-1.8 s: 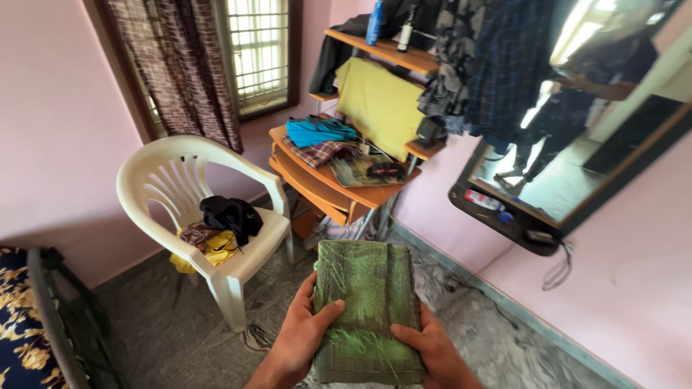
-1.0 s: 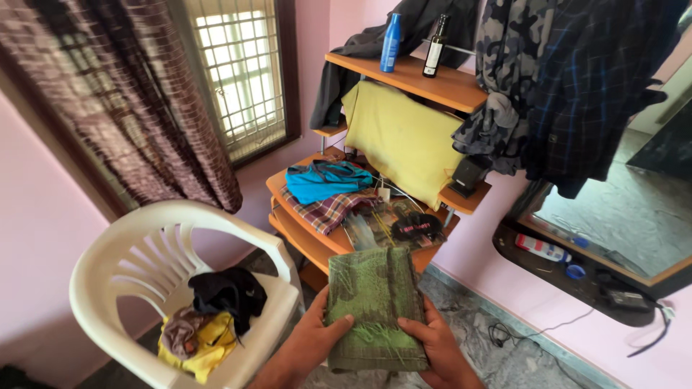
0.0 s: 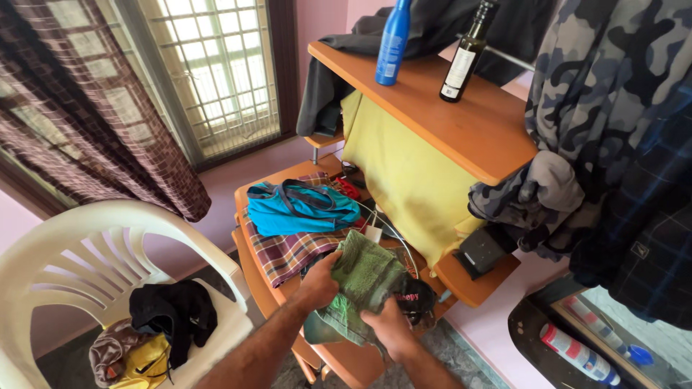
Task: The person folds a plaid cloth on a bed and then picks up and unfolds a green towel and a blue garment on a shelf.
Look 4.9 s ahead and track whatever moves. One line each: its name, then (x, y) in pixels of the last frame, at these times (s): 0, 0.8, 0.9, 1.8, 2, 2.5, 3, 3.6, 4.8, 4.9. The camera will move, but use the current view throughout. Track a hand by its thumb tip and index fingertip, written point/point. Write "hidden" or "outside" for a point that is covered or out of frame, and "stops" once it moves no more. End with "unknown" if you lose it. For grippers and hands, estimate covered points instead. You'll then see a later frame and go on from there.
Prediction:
folded green towel: (362, 285) (358, 283) (359, 280) (357, 265) (356, 263) (363, 282) stops
blue garment with dark trim: (301, 207) (301, 207) (301, 207) (301, 207) (301, 207) (301, 207) (301, 207) (306, 207) (302, 229) (302, 234)
left hand: (331, 282)/(340, 250) (328, 284)/(321, 268) (327, 277)/(324, 262) (342, 291)/(336, 267) (339, 296)/(334, 271) (323, 261)/(323, 240) (300, 211)/(292, 186) (294, 197)/(290, 193) (303, 178)/(308, 166) (301, 189)/(309, 168)
right hand: (361, 312)/(366, 298) (355, 314)/(366, 303) (352, 313)/(364, 305) (357, 320)/(358, 280) (357, 318)/(359, 278) (352, 289)/(355, 260) (335, 294)/(345, 268) (330, 277)/(347, 259) (341, 217)/(338, 208) (337, 215)/(339, 206)

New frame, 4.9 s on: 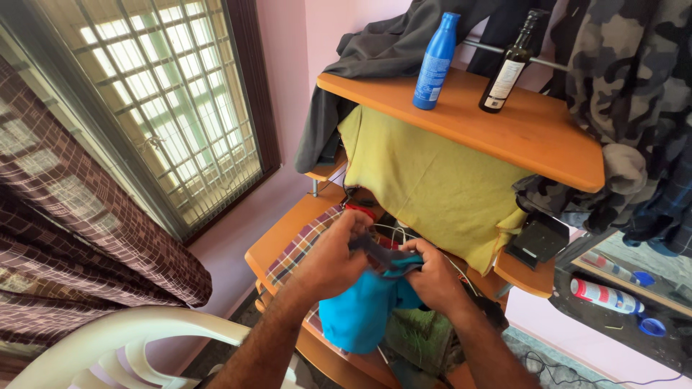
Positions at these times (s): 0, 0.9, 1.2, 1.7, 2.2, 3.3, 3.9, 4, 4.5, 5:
blue garment with dark trim: (362, 298) (381, 308) (404, 291) (440, 277) (448, 283) (464, 305) (459, 286) (459, 282) (487, 271) (488, 240)
left hand: (366, 252)/(368, 223) (398, 267)/(398, 262) (404, 232)/(408, 235) (415, 215)/(421, 199) (341, 223)/(347, 203) (431, 234)/(423, 225) (411, 194)/(419, 188) (401, 189)/(411, 181) (395, 155)/(409, 131) (504, 137)/(519, 93)
right hand: (399, 266)/(397, 254) (412, 283)/(414, 251) (443, 275)/(434, 253) (479, 258)/(462, 242) (510, 243)/(495, 232) (472, 261)/(468, 252) (494, 268)/(495, 261) (495, 267)/(498, 261) (499, 262)/(497, 256) (438, 292)/(431, 285)

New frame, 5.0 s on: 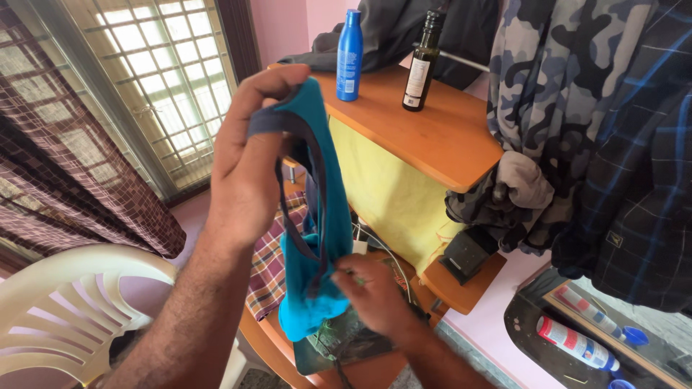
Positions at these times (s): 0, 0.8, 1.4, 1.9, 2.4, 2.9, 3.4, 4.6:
blue garment with dark trim: (318, 216) (379, 305) (357, 285) (313, 253) (294, 270) (274, 205) (321, 220) (326, 291)
left hand: (275, 113)/(297, 78) (370, 257)/(357, 214) (339, 190)/(340, 190) (314, 153)/(320, 156) (265, 147)/(271, 152) (170, 83)/(184, 95) (226, 146)/(234, 152) (288, 317)/(277, 323)
right hand: (333, 277)/(332, 272) (390, 223)/(387, 221) (392, 254)/(396, 246) (363, 269)/(366, 257) (326, 276)/(321, 250) (401, 215)/(397, 219) (439, 243)/(448, 242) (448, 312)/(436, 297)

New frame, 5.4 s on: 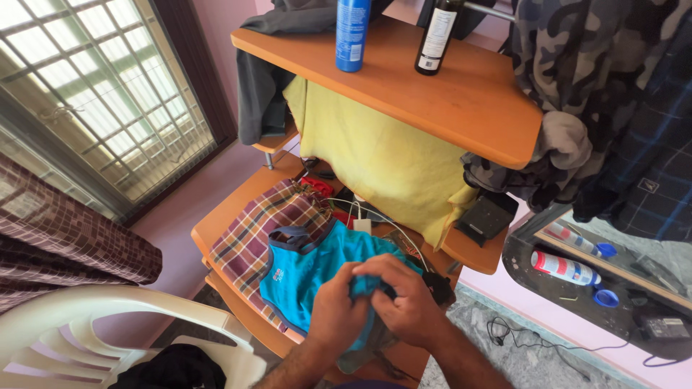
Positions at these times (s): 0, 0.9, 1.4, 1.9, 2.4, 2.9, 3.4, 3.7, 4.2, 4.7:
blue garment with dark trim: (324, 276) (347, 279) (386, 252) (404, 165) (409, 235) (350, 301) (368, 263) (368, 269) (368, 269) (380, 244)
left hand: (367, 292)/(365, 265) (331, 281)/(336, 270) (299, 213)/(304, 203) (261, 1)/(260, 11) (240, 168)/(246, 162) (226, 276)/(231, 266) (329, 197)/(310, 170) (311, 268)/(290, 247) (292, 254)/(285, 249) (267, 170)/(270, 172)
right hand: (377, 293)/(361, 272) (462, 262)/(464, 249) (592, 253)/(586, 257) (617, 177)/(621, 190) (592, 287)/(592, 269) (457, 336)/(451, 330) (445, 259)/(460, 242) (419, 316)/(452, 304) (437, 312)/(443, 310) (495, 251)/(510, 233)

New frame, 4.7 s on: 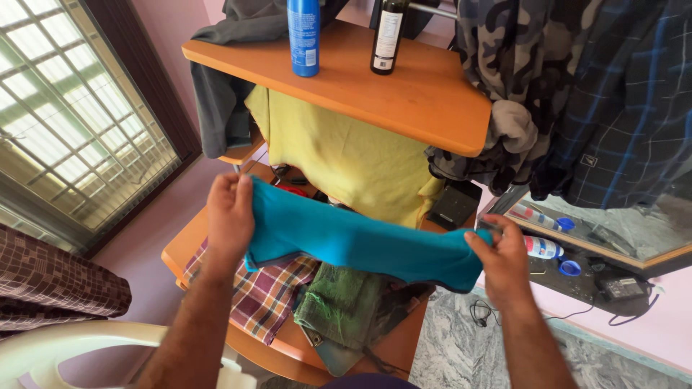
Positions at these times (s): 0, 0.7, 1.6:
blue garment with dark trim: (362, 240) (368, 226) (364, 244)
left hand: (246, 177)/(249, 179) (242, 168)/(244, 153) (236, 161)/(228, 147)
right hand: (470, 237)/(482, 219) (512, 226)/(511, 221) (520, 228)/(512, 220)

